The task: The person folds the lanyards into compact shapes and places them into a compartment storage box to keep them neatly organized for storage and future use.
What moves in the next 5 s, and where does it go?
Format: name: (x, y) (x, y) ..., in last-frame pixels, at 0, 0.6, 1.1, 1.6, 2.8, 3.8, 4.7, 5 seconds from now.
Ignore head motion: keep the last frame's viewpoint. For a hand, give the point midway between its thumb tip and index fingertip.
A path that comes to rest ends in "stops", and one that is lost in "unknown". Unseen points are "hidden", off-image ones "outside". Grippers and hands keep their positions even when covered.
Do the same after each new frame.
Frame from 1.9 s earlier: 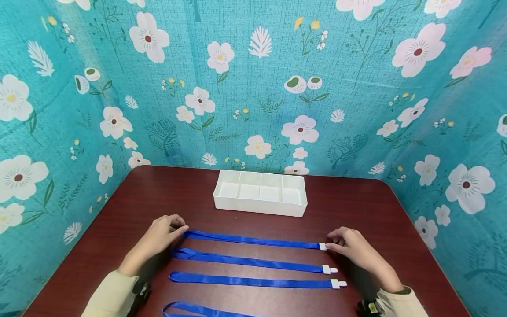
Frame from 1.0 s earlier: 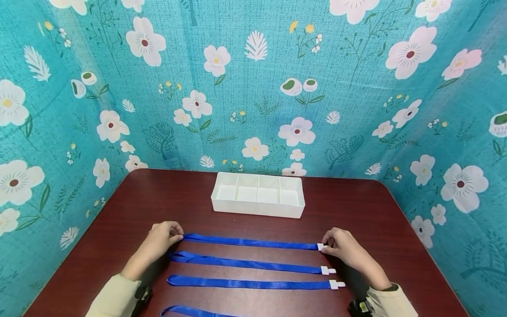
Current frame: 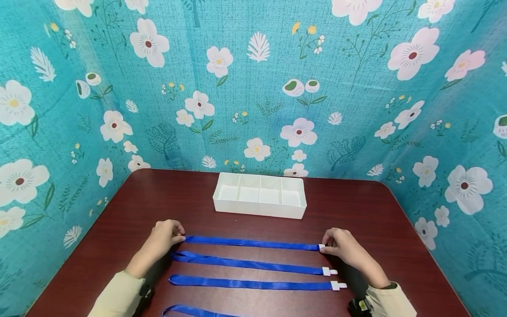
left hand: (187, 238) (186, 238) (184, 236) (186, 231) (197, 223) (221, 216) (241, 213) (247, 212)
right hand: (326, 248) (325, 249) (324, 248) (323, 246) (315, 235) (290, 229) (272, 215) (268, 211)

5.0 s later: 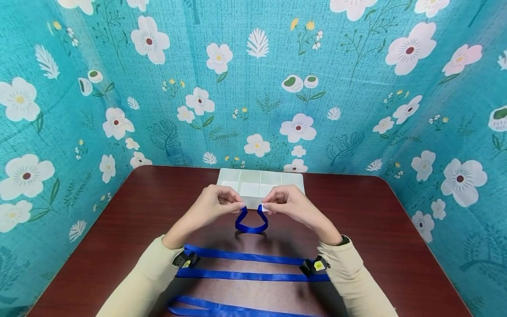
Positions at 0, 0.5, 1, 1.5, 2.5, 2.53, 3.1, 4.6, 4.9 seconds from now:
blue lanyard with white clip: (252, 230) (252, 229) (258, 226) (261, 221) (268, 210) (268, 210) (266, 209) (274, 203) (275, 204)
left hand: (247, 206) (257, 201) (262, 196) (261, 196) (266, 198) (266, 198) (267, 216) (256, 225) (252, 224)
right hand: (267, 205) (263, 202) (262, 198) (263, 195) (275, 192) (275, 193) (275, 190) (300, 182) (309, 185)

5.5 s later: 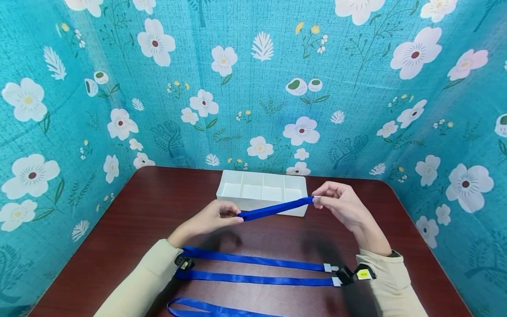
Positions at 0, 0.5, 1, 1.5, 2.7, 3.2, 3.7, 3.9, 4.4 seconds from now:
left hand: (246, 221) (245, 217) (242, 210) (241, 207) (250, 206) (258, 203) (267, 202) (271, 202) (277, 202)
right hand: (318, 198) (319, 203) (318, 207) (315, 210) (306, 207) (298, 204) (289, 205) (287, 204) (284, 204)

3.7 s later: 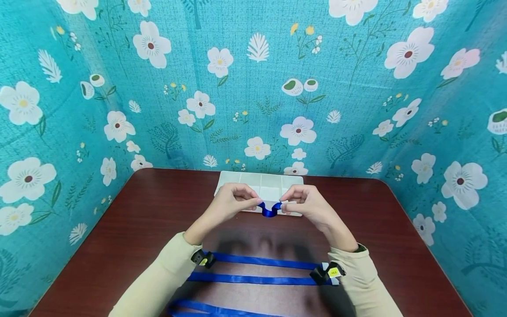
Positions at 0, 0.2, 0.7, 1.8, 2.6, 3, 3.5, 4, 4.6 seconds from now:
left hand: (264, 202) (268, 202) (274, 202) (274, 200) (274, 202) (274, 202) (276, 205) (274, 202) (268, 208)
right hand: (286, 205) (284, 204) (281, 203) (277, 201) (276, 201) (274, 202) (275, 203) (278, 202) (280, 201)

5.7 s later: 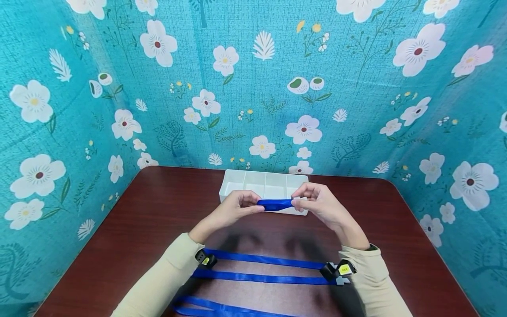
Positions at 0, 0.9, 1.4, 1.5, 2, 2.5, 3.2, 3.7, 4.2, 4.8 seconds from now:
left hand: (268, 208) (265, 205) (262, 206) (262, 206) (262, 207) (263, 206) (267, 207) (271, 206) (273, 203) (274, 197)
right hand: (297, 200) (295, 202) (293, 204) (293, 205) (288, 204) (285, 205) (279, 205) (275, 206) (276, 203) (276, 201)

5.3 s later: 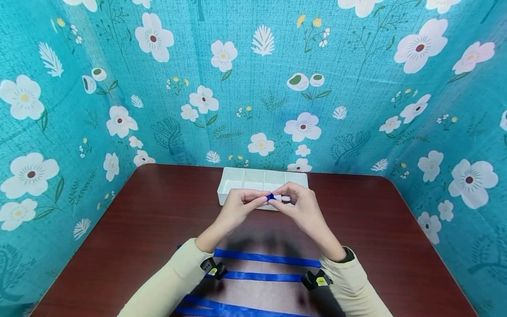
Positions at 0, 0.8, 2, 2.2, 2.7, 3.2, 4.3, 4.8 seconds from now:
blue lanyard with white clip: (271, 197) (273, 199) (278, 198) (278, 194) (276, 188) (274, 189) (280, 195) (282, 196)
left hand: (273, 196) (274, 200) (277, 199) (276, 197) (275, 193) (277, 196) (242, 177) (226, 172)
right hand: (275, 199) (276, 202) (285, 195) (286, 193) (283, 187) (284, 186) (290, 186) (291, 187)

